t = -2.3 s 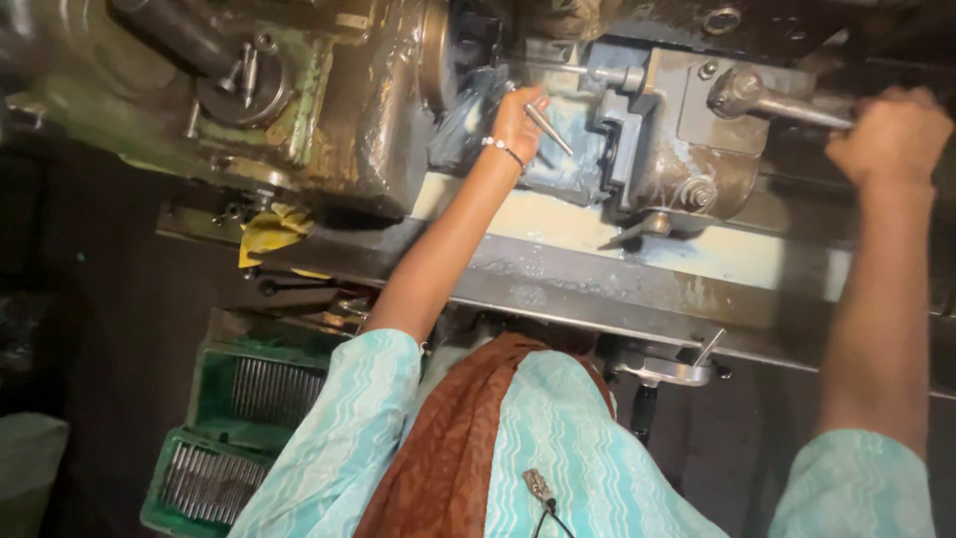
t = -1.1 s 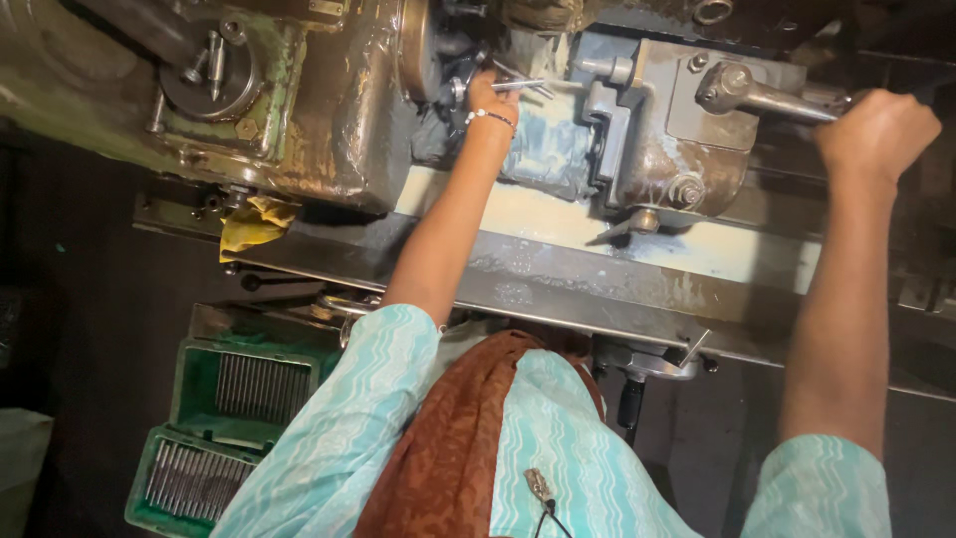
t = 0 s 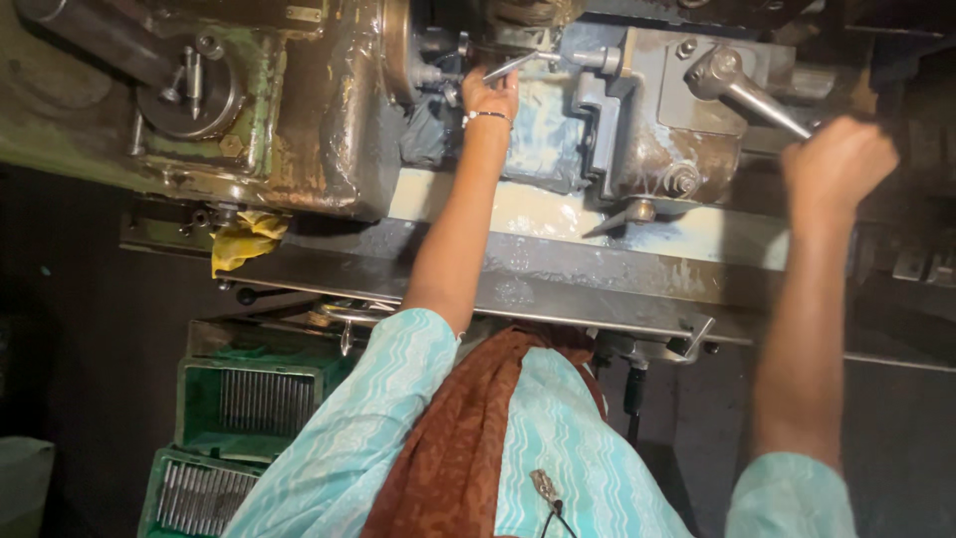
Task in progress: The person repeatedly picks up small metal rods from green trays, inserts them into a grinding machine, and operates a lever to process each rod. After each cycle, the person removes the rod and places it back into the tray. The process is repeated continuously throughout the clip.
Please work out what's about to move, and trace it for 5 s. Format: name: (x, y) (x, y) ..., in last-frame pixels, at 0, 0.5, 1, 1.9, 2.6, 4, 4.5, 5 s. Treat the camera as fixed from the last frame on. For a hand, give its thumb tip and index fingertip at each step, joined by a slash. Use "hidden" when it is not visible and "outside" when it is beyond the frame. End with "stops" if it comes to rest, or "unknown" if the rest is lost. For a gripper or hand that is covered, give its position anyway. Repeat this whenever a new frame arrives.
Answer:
steel lever with black knob: (765, 106) (790, 111) (793, 115) hidden hidden hidden hidden hidden
small steel rod: (503, 69) (506, 78) (421, 169) (366, 371) (413, 402) (307, 380) (279, 371) hidden
metal ring clamp with screw handle: (453, 94) (453, 101) (428, 148) (371, 361) (424, 390) (557, 361) hidden hidden
metal handwheel with black handle: (647, 348) (647, 348) (648, 353) (656, 367) stops
left hand: (480, 54)/(486, 46) (481, 64)/(486, 55) (449, 170)/(417, 150) (393, 343)/(383, 364) (431, 379)/(417, 390) (325, 390)/(315, 373) (289, 371)/(285, 362) (315, 377)/(295, 372)
right hand: (823, 144)/(832, 142) (839, 142)/(882, 122) (693, 346)/(699, 346) (463, 342)/(452, 349) (443, 369)/(451, 391) (561, 365)/(570, 361) (574, 363)/(584, 361) (568, 368)/(571, 364)

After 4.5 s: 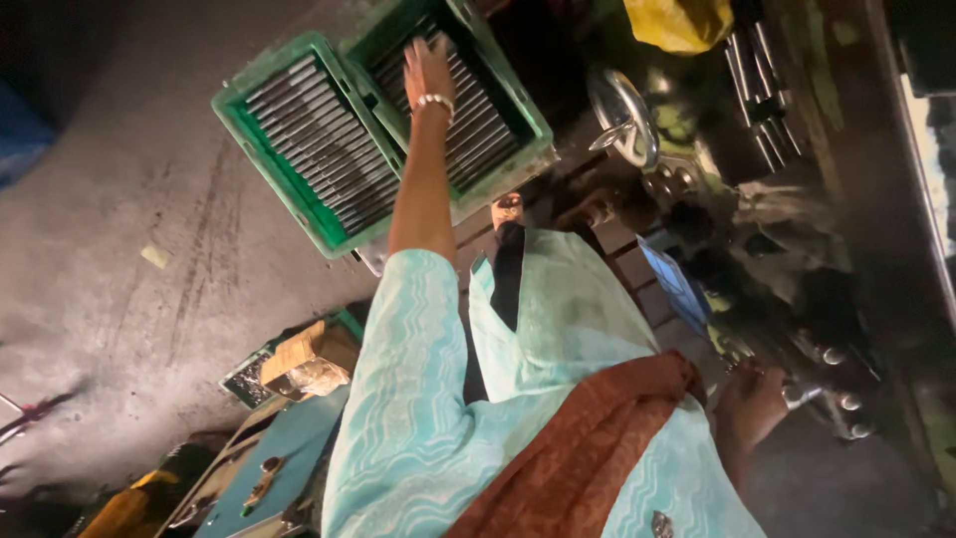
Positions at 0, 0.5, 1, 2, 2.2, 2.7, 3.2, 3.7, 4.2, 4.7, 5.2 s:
small steel rod: hidden hidden hidden (396, 186) (602, 229) (770, 397) (842, 434) (790, 428) (814, 419) (862, 408) (903, 413)
metal ring clamp with screw handle: hidden hidden hidden hidden (714, 300) (836, 390) (853, 425) (765, 444) (885, 417) (890, 408) outside
left hand: (434, 52)/(435, 35) (448, 88)/(429, 56) (403, 150)/(390, 114) (423, 174)/(416, 172) (613, 228)/(615, 217) (838, 380)/(817, 382) (871, 447)/(862, 424) (773, 484)/(821, 469) (891, 387)/(848, 416) (898, 449)/(867, 403) (938, 454)/(868, 414)
right hand: (745, 362)/(751, 367) (732, 358)/(737, 359) (734, 338)/(742, 336) (696, 319)/(707, 314) (728, 316)/(739, 309) (829, 414)/(841, 418) (850, 457)/(835, 443) (770, 407)/(760, 419) (881, 454)/(907, 470) (874, 445)/(901, 458) outside

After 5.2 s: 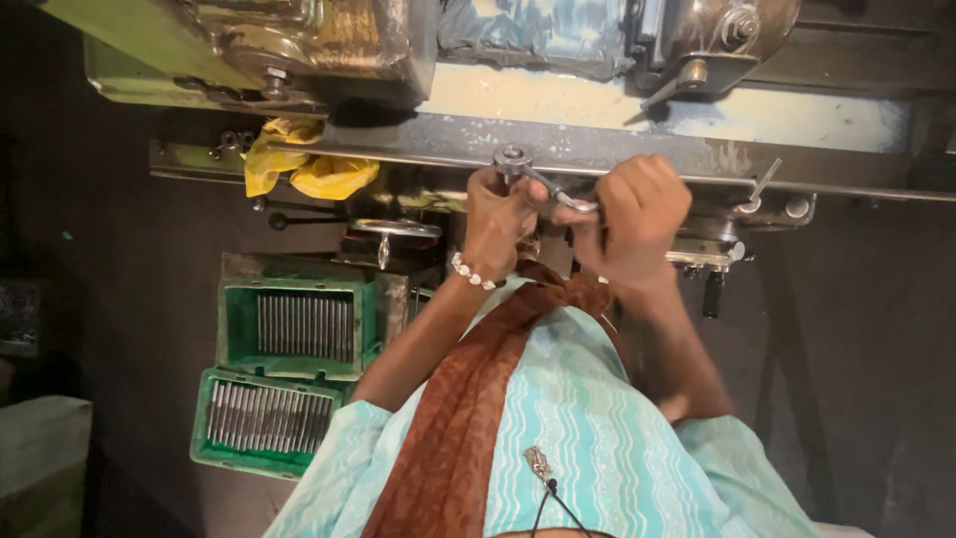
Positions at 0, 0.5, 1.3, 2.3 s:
small steel rod: (511, 182) (506, 166) (524, 145) (568, 124)
metal ring clamp with screw handle: (520, 164) (514, 147) (535, 126) (579, 104)
left hand: (542, 181)/(528, 200) (528, 145)/(521, 176) (552, 120)/(530, 167) (604, 105)/(586, 142)
right hand: (564, 193)/(607, 201) (560, 155)/(584, 182) (589, 141)/(589, 159) (651, 108)/(650, 140)

